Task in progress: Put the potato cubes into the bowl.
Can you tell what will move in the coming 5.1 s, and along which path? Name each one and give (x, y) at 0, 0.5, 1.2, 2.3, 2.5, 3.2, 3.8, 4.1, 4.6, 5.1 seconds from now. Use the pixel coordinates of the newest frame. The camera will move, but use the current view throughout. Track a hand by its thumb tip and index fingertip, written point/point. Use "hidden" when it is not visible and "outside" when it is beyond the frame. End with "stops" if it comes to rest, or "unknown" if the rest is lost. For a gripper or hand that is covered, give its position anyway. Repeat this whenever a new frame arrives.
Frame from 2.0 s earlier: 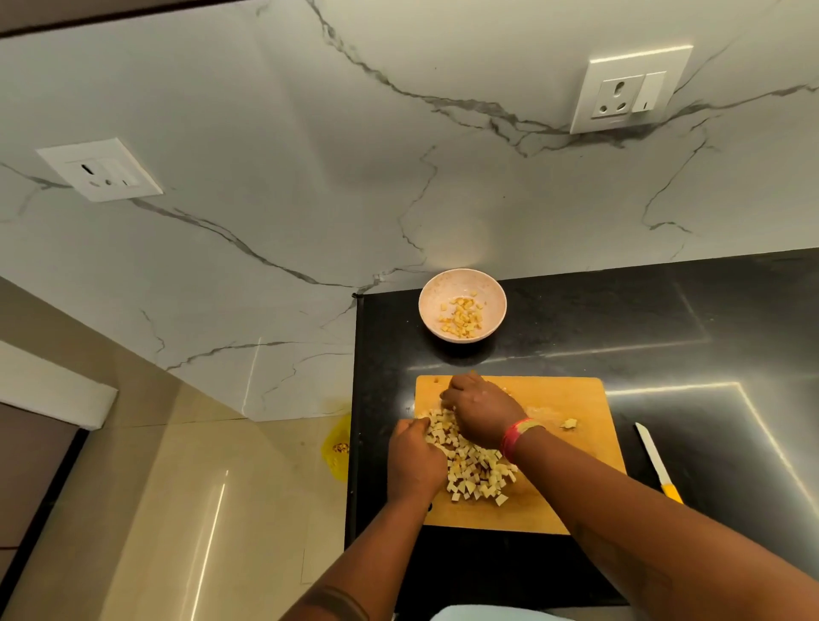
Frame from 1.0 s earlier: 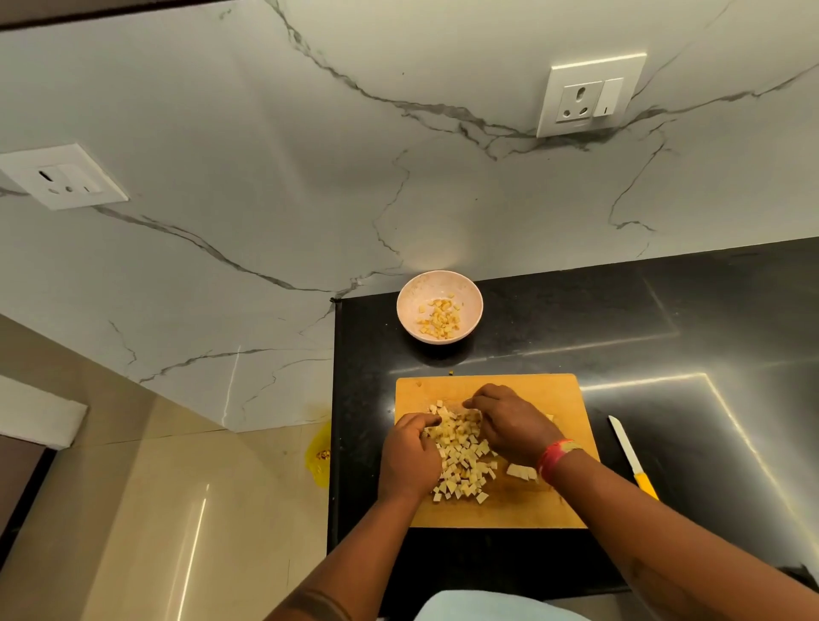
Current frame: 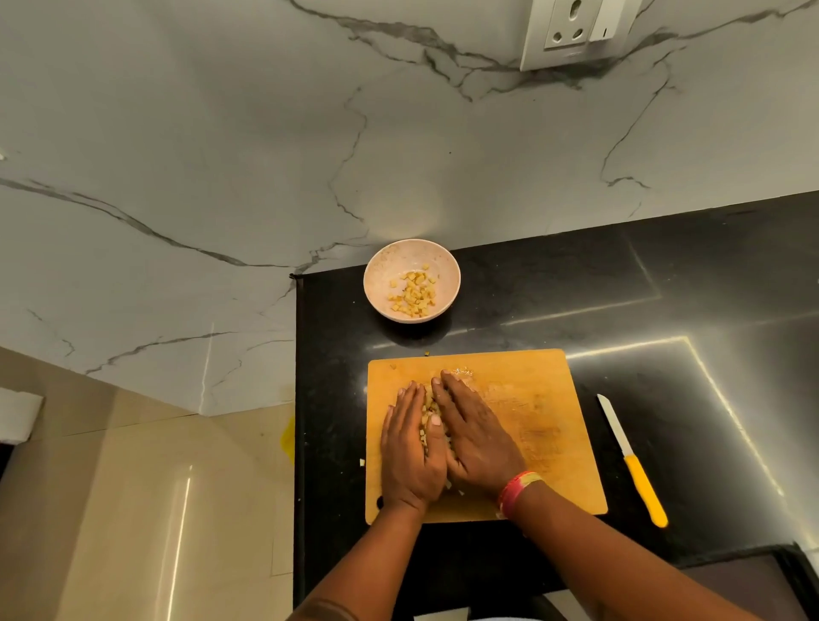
diced potato cubes: (433, 423) (434, 420) (436, 418) (411, 285) (412, 287) (443, 435) (428, 422) (429, 431) (426, 416) (426, 404)
left hand: (434, 414)/(419, 383) (441, 407)/(421, 371) (408, 370)/(425, 371) (394, 257)/(400, 265) (390, 254)/(398, 258) (423, 364)/(429, 358) (420, 408)/(416, 379) (411, 403)/(406, 376) (412, 396)/(413, 377) (391, 376)/(411, 370)
right hand: (434, 435)/(439, 381) (426, 433)/(426, 384) (417, 404)/(409, 376) (402, 253)/(399, 249) (404, 232)/(409, 255) (440, 378)/(439, 371) (422, 417)/(421, 387) (413, 455)/(413, 386) (421, 419)/(417, 401) (426, 376)/(428, 379)

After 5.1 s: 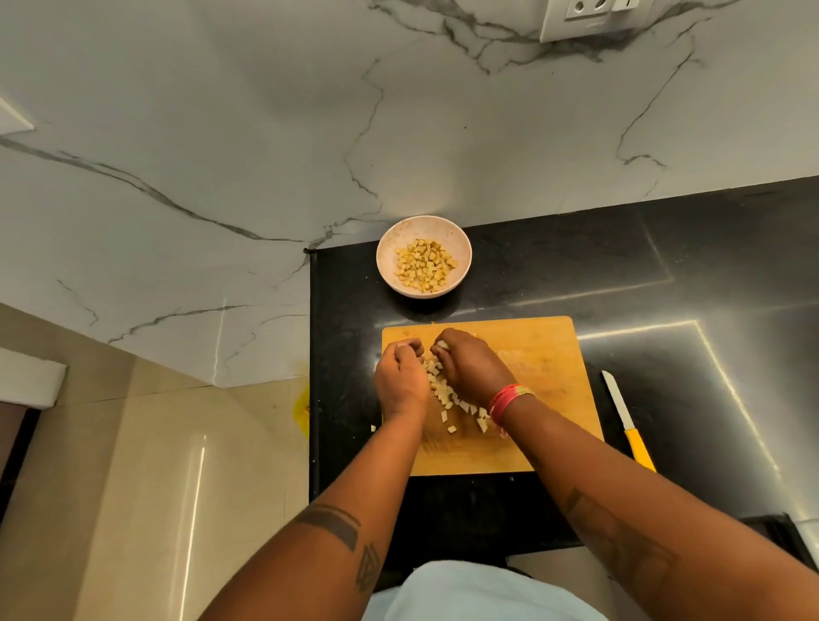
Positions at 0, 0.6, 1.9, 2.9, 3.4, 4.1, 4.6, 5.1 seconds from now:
diced potato cubes: (435, 375) (425, 248) (467, 384) (435, 383) (451, 393) (439, 379) (453, 385) (453, 376)
left hand: (403, 347)/(421, 343) (402, 248)/(419, 246) (453, 377)/(453, 351) (426, 365)/(436, 349) (435, 367)/(447, 350) (415, 360)/(429, 353) (435, 359)/(450, 357) (432, 355)/(445, 354)
right hand: (436, 349)/(438, 352) (428, 213)/(420, 224) (468, 389)/(478, 357) (440, 390)/(442, 377) (438, 413)/(449, 366) (448, 381)/(452, 373) (450, 391)/(456, 362) (454, 372)/(452, 360)

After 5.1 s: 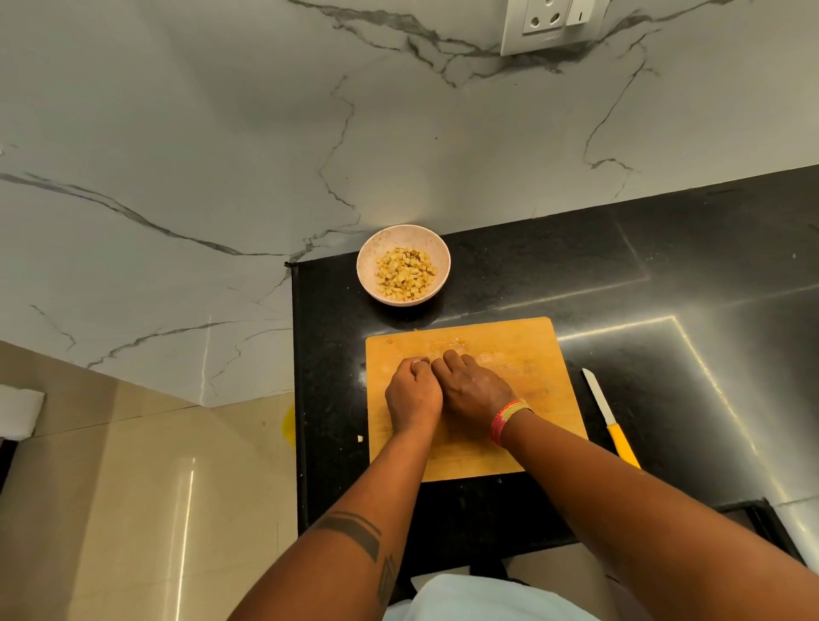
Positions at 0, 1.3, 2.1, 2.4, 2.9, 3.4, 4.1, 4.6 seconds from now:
diced potato cubes: (436, 382) (403, 263) (457, 397) (456, 389) (450, 385) (405, 258) (403, 266) (457, 395)
left hand: (414, 361)/(428, 359) (391, 272)/(409, 277) (439, 391)/(446, 372) (441, 388)/(449, 375) (441, 378)/(445, 373) (400, 267)/(408, 252) (408, 306)/(418, 296) (456, 415)/(444, 374)
right hand: (437, 377)/(435, 366) (424, 239)/(419, 255) (462, 424)/(462, 377) (452, 404)/(454, 373) (451, 384)/(448, 373) (411, 264)/(409, 253) (439, 268)/(432, 258) (475, 414)/(457, 370)

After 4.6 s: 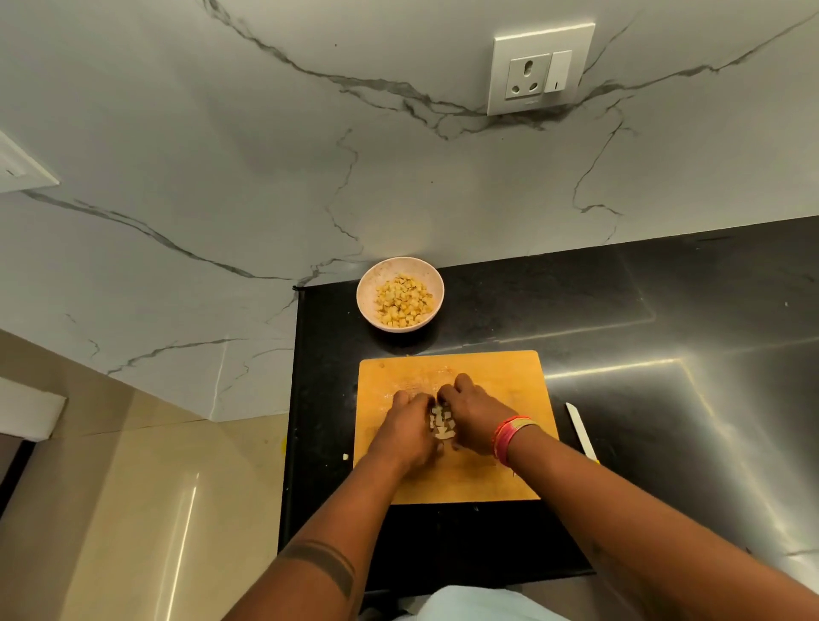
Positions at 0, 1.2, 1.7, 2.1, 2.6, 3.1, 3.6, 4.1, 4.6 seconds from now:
diced potato cubes: (443, 421) (442, 418) (441, 420) (441, 419) (423, 341) (398, 270) (400, 301) stops
left hand: (439, 441)/(431, 400) (429, 411)/(434, 407) (431, 419)/(437, 408) (435, 412)/(440, 403) (410, 326)/(416, 318) (391, 262)/(391, 255) (404, 361)/(417, 353) (423, 415)/(434, 410) (414, 421)/(428, 413)
right hand: (459, 442)/(445, 397) (449, 407)/(443, 404) (443, 409)/(441, 411) (444, 413)/(445, 413) (420, 329)/(421, 332) (405, 259)/(398, 258) (427, 340)/(424, 345) (445, 427)/(434, 410) (442, 420)/(439, 414)

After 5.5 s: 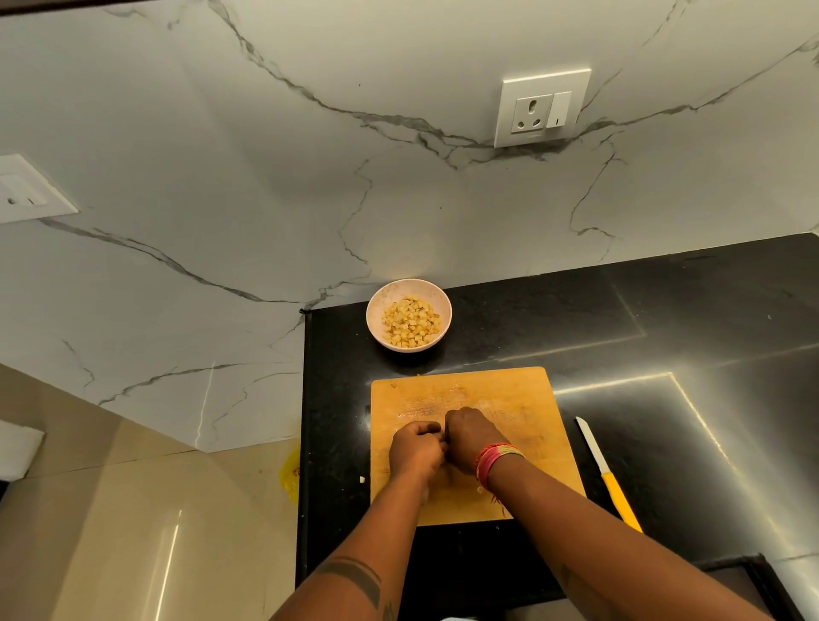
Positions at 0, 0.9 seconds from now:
left hand: (434, 442)/(441, 427) (398, 305)/(407, 296)
right hand: (447, 442)/(449, 426) (415, 291)/(420, 287)

